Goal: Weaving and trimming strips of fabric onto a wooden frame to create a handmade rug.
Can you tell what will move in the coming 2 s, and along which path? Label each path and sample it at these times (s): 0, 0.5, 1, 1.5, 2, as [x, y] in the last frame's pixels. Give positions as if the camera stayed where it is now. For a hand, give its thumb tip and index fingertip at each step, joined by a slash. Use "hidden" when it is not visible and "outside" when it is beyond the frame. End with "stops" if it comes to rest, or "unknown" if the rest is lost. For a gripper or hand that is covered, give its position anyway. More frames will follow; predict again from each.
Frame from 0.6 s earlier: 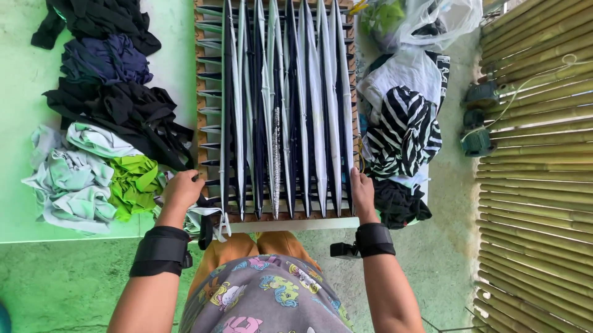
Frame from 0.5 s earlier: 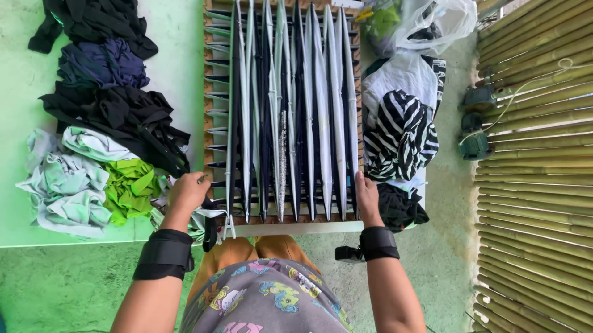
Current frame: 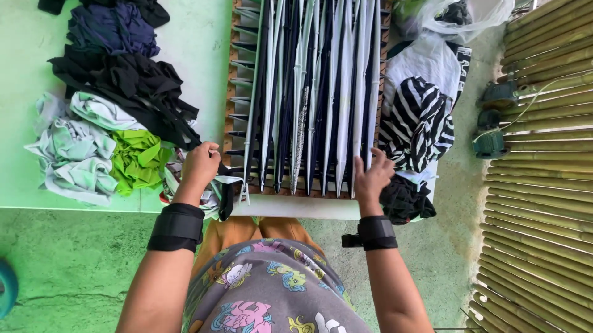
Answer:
black fabric strip: [206, 152] [209, 152] [213, 134] [205, 125] [214, 101]
pale grey fabric strip: [227, 179] [227, 179] [228, 169] [222, 144] [237, 143]
left hand: [217, 152]/[216, 147] [209, 146]/[209, 136] [201, 147]/[198, 118] [222, 152]/[225, 145] [179, 124]/[166, 103]
right hand: [358, 157]/[377, 151] [244, 192]/[242, 169] [241, 181]/[242, 165] [247, 153]/[252, 141] [264, 150]/[273, 135]

